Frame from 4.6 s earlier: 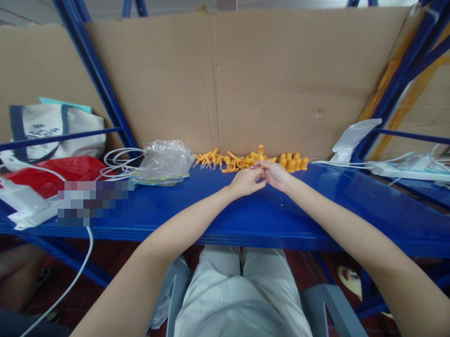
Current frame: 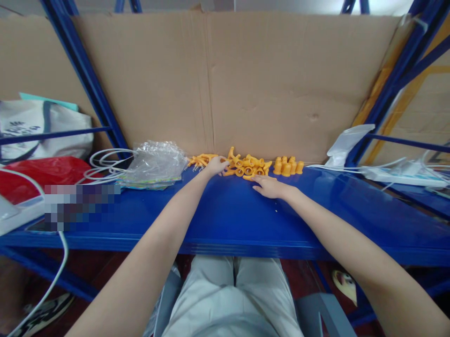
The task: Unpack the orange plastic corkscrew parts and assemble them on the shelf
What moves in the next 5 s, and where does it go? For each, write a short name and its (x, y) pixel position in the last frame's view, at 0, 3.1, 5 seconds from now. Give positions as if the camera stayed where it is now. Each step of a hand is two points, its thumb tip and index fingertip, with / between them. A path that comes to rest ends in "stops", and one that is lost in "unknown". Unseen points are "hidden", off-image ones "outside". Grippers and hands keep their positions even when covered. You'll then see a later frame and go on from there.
orange T-handle corkscrew: hidden (229, 152) (235, 168)
orange corkscrew cap: hidden (240, 173) (249, 169)
left hand: (228, 163)/(229, 164) (236, 156)/(235, 157) unknown
right hand: (254, 186)/(248, 179) (245, 175)/(244, 171) (256, 171)/(252, 166)

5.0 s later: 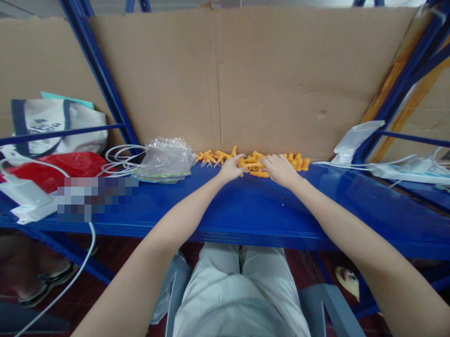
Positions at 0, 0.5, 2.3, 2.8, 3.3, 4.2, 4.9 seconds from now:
orange T-handle corkscrew: (242, 164) (244, 169) (241, 168) (241, 167) (241, 165) (251, 161) (259, 157)
orange corkscrew cap: (256, 165) (258, 166) (306, 172) hidden hidden (304, 167) (304, 167)
right hand: (263, 167)/(259, 162) (265, 166)/(258, 163) (302, 168)/(303, 168) unknown

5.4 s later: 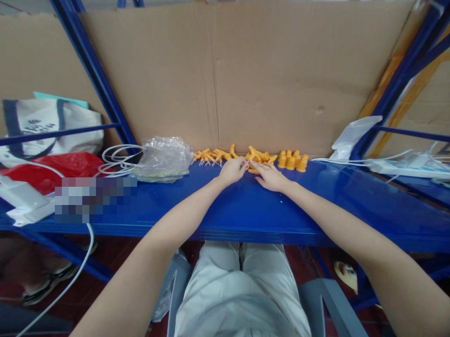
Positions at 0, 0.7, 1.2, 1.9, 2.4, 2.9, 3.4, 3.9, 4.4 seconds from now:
orange T-handle corkscrew: (253, 154) (222, 147) (218, 146) (219, 150) (223, 151) stops
orange T-handle corkscrew: hidden (234, 167) (234, 167) (234, 167) (236, 166) (236, 163) (231, 158) (242, 161) (244, 164)
left hand: (245, 164)/(245, 167) (220, 152)/(223, 154) (215, 153)/(218, 150) (217, 161)/(219, 161) (234, 171)/(237, 169) (234, 168)/(235, 164) (223, 167)/(227, 164) (235, 161)/(239, 163) (238, 164)/(243, 162)
right hand: (256, 176)/(246, 162) (255, 178)/(248, 174) (254, 178)/(249, 174) (254, 178)/(248, 174) (254, 178)/(248, 174) (256, 177)/(248, 176) (254, 176)/(250, 176) (257, 152)/(252, 157) (254, 156)/(257, 164)

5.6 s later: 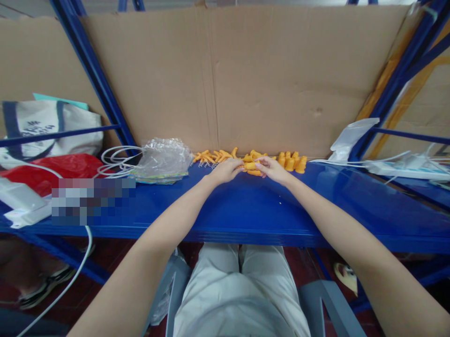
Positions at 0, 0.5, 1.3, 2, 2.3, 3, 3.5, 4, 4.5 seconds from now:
orange T-handle corkscrew: (243, 166) (243, 165) (221, 172) (224, 171) (224, 171) (225, 156) (221, 139) (219, 146) (215, 152)
orange corkscrew cap: (252, 166) (258, 160) (301, 167) (289, 168) (283, 168) (281, 164) stops
left hand: (242, 168)/(243, 170) (242, 164)/(241, 167) (226, 164)/(222, 167) (227, 163)/(226, 163) (227, 163)/(227, 163) (223, 158)/(225, 155) (223, 149)/(226, 147) (225, 155)/(223, 150) (220, 162)/(219, 154)
right hand: (250, 163)/(255, 164) (261, 165)/(255, 158) (296, 165)/(302, 166) unknown

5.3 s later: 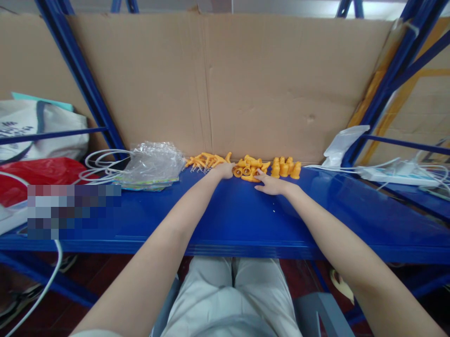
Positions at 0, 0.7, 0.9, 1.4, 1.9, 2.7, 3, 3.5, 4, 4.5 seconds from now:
orange T-handle corkscrew: (229, 159) (228, 146) (243, 147) (244, 158) (243, 174) (242, 174) (242, 174) (241, 177) (241, 174) (242, 173)
left hand: (230, 173)/(237, 168) (224, 140)/(228, 141) (240, 143)/(243, 145) (240, 177)/(252, 163) (235, 170)/(239, 168) (240, 177)/(237, 179) (242, 177)/(237, 179) (241, 181)/(236, 182) (244, 176)/(239, 181) (247, 175)/(237, 187)
right hand: (254, 187)/(249, 177) (252, 173)/(249, 168) (254, 153)/(248, 154) (251, 160)/(250, 158) (241, 171)/(242, 173) (246, 176)/(244, 174) (252, 173)/(243, 172) (246, 181)/(244, 178) (250, 172)/(243, 170) (251, 170)/(243, 169)

